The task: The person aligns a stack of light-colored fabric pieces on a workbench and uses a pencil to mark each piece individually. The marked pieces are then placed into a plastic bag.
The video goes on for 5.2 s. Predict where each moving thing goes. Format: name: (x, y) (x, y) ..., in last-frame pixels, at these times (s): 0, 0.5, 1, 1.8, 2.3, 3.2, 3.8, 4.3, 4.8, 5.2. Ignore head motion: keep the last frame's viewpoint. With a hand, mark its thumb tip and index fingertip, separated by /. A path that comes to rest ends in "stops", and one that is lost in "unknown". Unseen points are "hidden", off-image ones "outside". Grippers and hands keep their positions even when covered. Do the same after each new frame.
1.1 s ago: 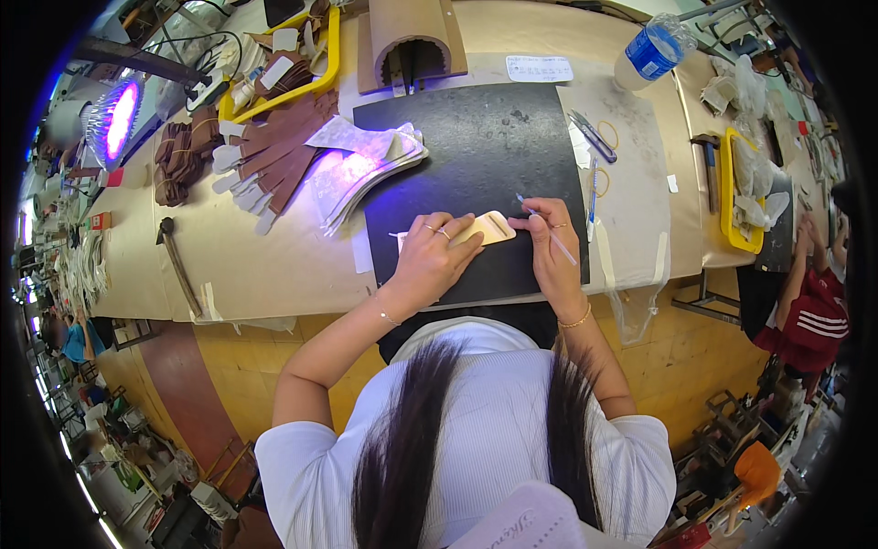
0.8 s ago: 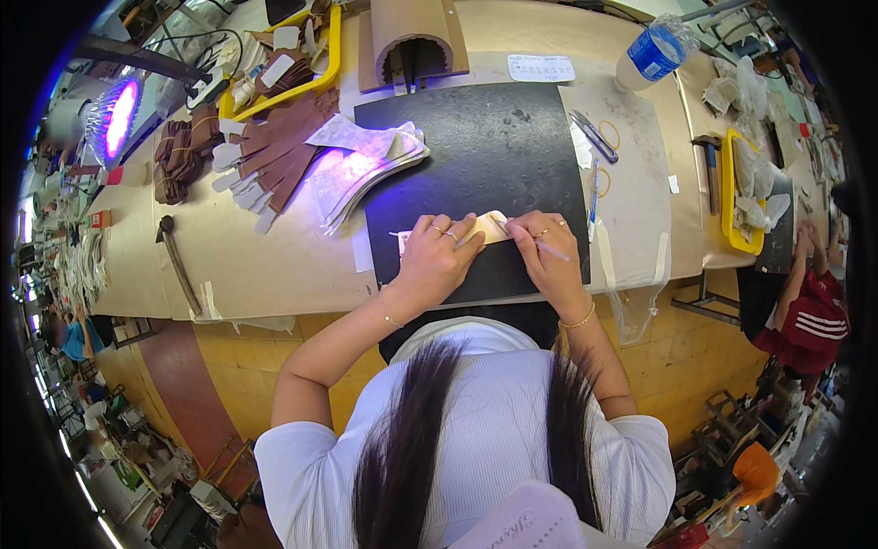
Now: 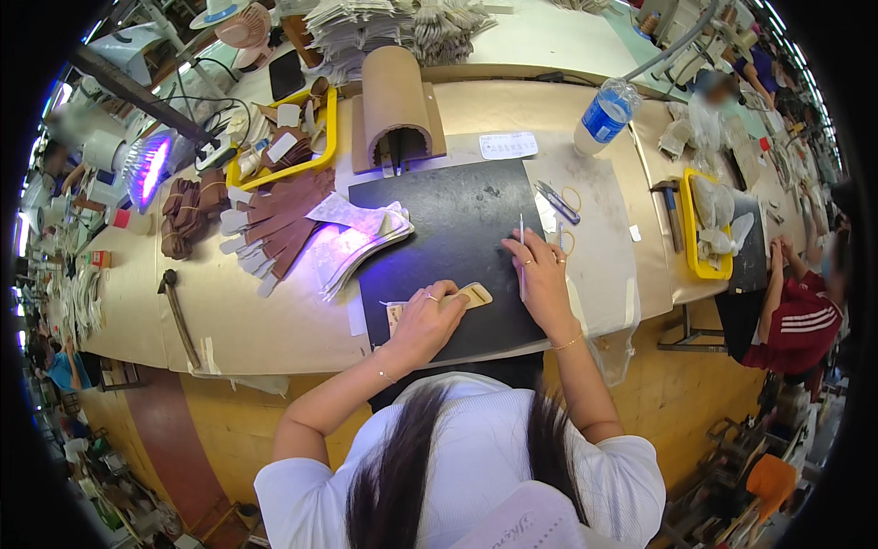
beige marking template: (442, 302) (332, 229) (257, 280) (243, 308) (332, 251) (435, 302) stops
thin white marking pen: (521, 250) (523, 251) (389, 205) (396, 198) (442, 204) (553, 207) hidden hidden hidden hidden
stack of light fabric pieces: (359, 248) (359, 248) (359, 248) (359, 248) (359, 248) (375, 233) (362, 240) (374, 252) (383, 236) (396, 260)
single light fabric piece: (347, 214) (344, 209) (340, 205) (327, 250) hidden hidden hidden hidden hidden hidden
yellow rubber band: (569, 199) (569, 199) (569, 199) hidden hidden hidden (575, 200) (601, 197) (568, 202) (498, 224)
left hand: (461, 312)/(461, 300) (347, 239)/(336, 214) (265, 279)/(249, 264) (240, 304)/(228, 292) (348, 258)/(335, 238) (384, 252)/(359, 200) (358, 251)/(350, 227) (373, 276)/(358, 241) (382, 258)/(369, 218) (371, 274)/(405, 220)
right hand: (517, 263)/(507, 244) (502, 252)/(496, 235) (370, 211)/(368, 202) (366, 215)/(365, 208) (417, 214)/(420, 203) (567, 224)/(549, 204) (570, 194)/(577, 194) (592, 191)/(595, 189) (546, 196)/(552, 197) (472, 250)/(468, 185)

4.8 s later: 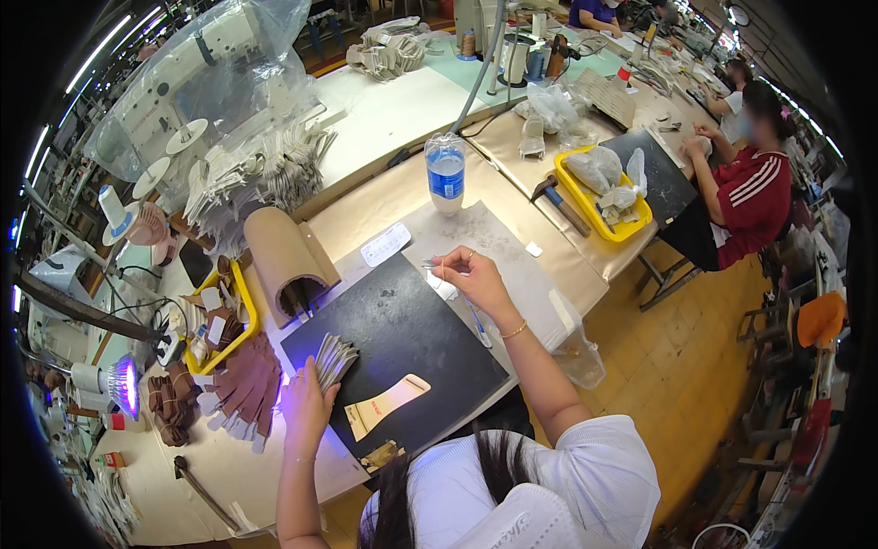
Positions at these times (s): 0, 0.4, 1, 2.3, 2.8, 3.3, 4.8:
stack of light fabric pieces: (327, 368) (320, 394) (369, 429) (301, 300) (216, 141) (181, 122) hidden
yellow rubber band: (450, 268) (378, 332) (358, 433) hidden hidden hidden hidden
left hand: (337, 385)/(310, 358) (306, 412)/(321, 357) (358, 393)/(348, 362) (352, 360)/(331, 336) (342, 360)/(336, 349) (348, 359)/(344, 354) (343, 346)/(339, 338)
right hand: (434, 270)/(442, 267) (376, 358)/(354, 306) (400, 452)/(359, 429) (353, 275)/(358, 233) (235, 118)/(256, 101) (213, 89)/(209, 94) (519, 319)/(515, 304)

